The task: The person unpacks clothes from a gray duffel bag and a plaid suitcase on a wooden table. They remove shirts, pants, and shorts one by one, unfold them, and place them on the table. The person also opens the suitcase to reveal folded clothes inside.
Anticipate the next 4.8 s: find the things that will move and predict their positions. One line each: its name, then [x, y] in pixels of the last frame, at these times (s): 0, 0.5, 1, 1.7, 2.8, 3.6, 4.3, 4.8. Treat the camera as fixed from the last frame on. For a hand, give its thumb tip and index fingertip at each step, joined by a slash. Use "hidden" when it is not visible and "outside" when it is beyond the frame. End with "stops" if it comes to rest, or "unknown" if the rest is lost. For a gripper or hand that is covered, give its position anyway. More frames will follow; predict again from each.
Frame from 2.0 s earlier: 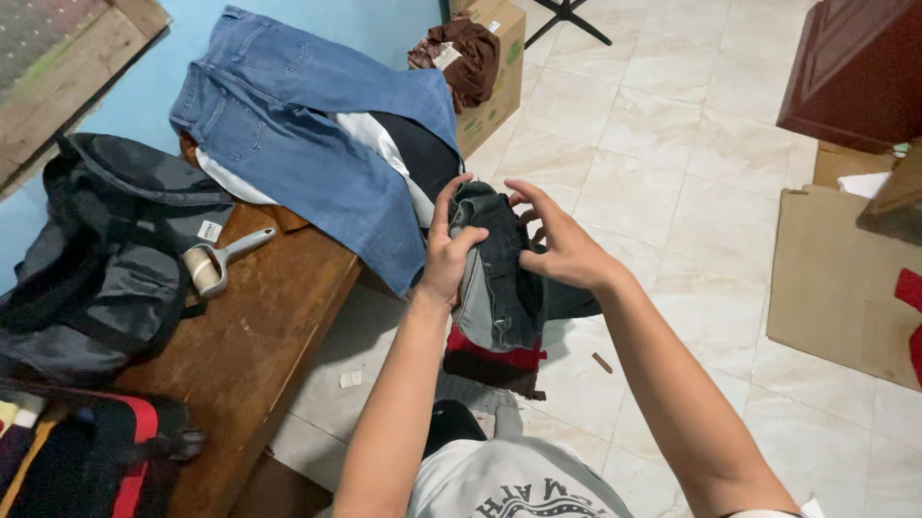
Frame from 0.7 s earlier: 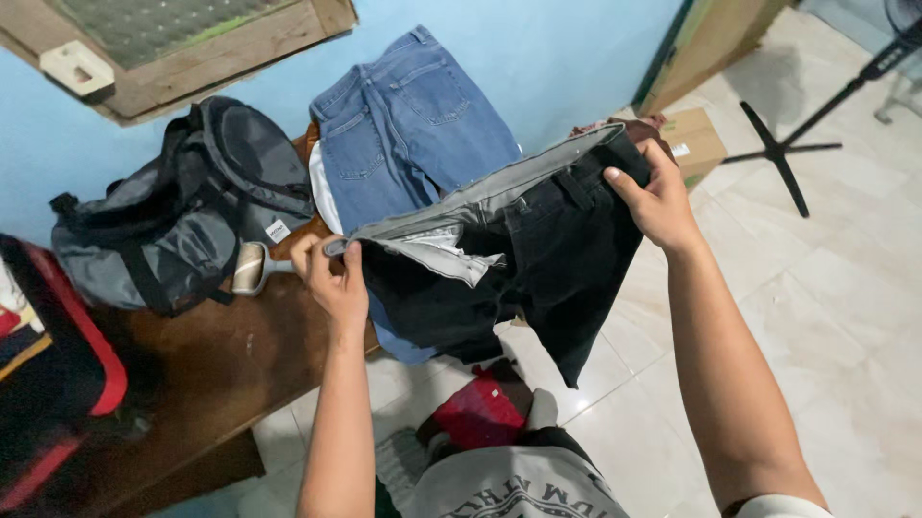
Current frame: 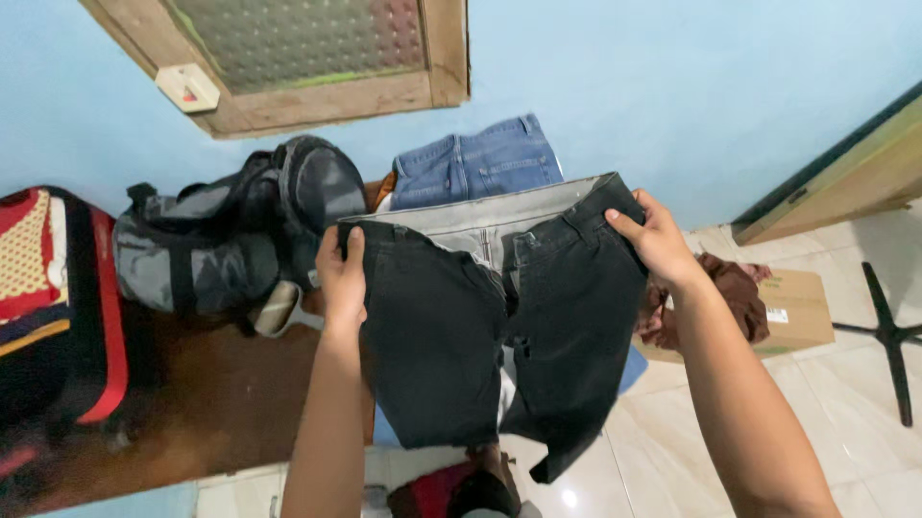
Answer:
dark gray trousers with light gray lining: [504, 317] [472, 243] [471, 258] [471, 235] stops
black jeans: [35, 374] [35, 374] [35, 374] [35, 374] [35, 374] [35, 374] [90, 337] outside
left hand: [355, 229]/[361, 232] [343, 134]/[350, 138] [397, 198]/[378, 176] [450, 331]/[443, 306] [225, 478]/[214, 462] outside [46, 352]/[25, 358] outside
right hand: [609, 212]/[611, 211] [543, 115]/[548, 119] [513, 149]/[526, 126] [533, 285]/[537, 259] [278, 409]/[274, 381] [64, 330]/[71, 294] [86, 314]/[134, 276] [9, 288]/[54, 259]

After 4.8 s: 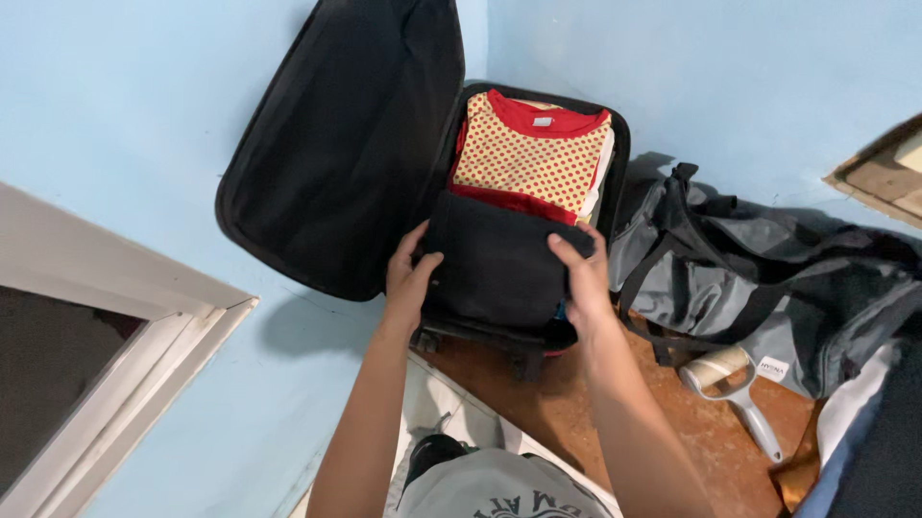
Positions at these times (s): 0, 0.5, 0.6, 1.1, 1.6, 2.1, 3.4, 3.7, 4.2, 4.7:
black jeans: [497, 263] [562, 330] [580, 365] outside outside outside outside outside outside outside
left hand: [437, 254]/[431, 223] [444, 326]/[457, 288] [478, 378]/[485, 321] outside outside outside outside outside outside outside
right hand: [555, 239]/[576, 222] [667, 356]/[680, 327] [690, 406]/[689, 376] outside outside outside outside outside outside outside

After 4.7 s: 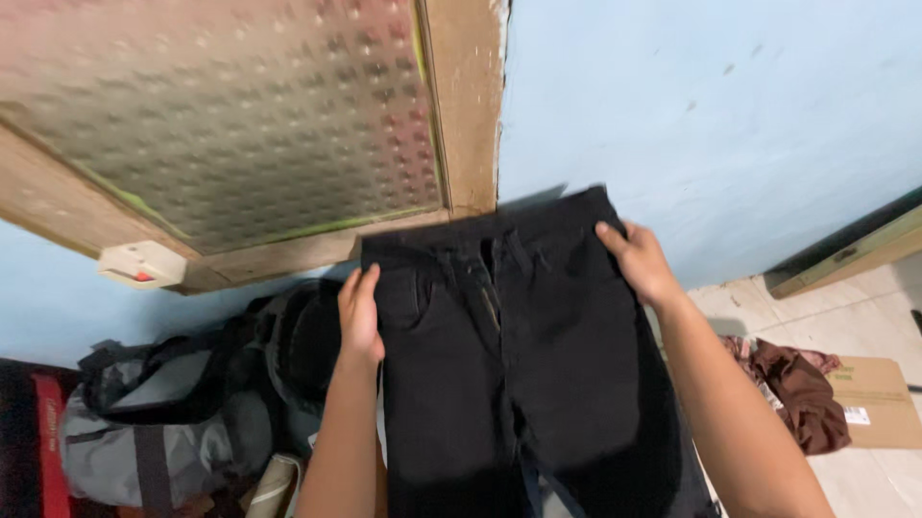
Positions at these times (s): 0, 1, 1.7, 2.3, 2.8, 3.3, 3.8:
black jeans: [511, 374] [503, 323] stops
left hand: [373, 270]/[365, 267] [495, 447]/[480, 415] outside outside outside outside outside
right hand: [601, 229]/[591, 237] [587, 401]/[596, 362] outside/[644, 511] outside outside outside [47, 440]/[10, 399]

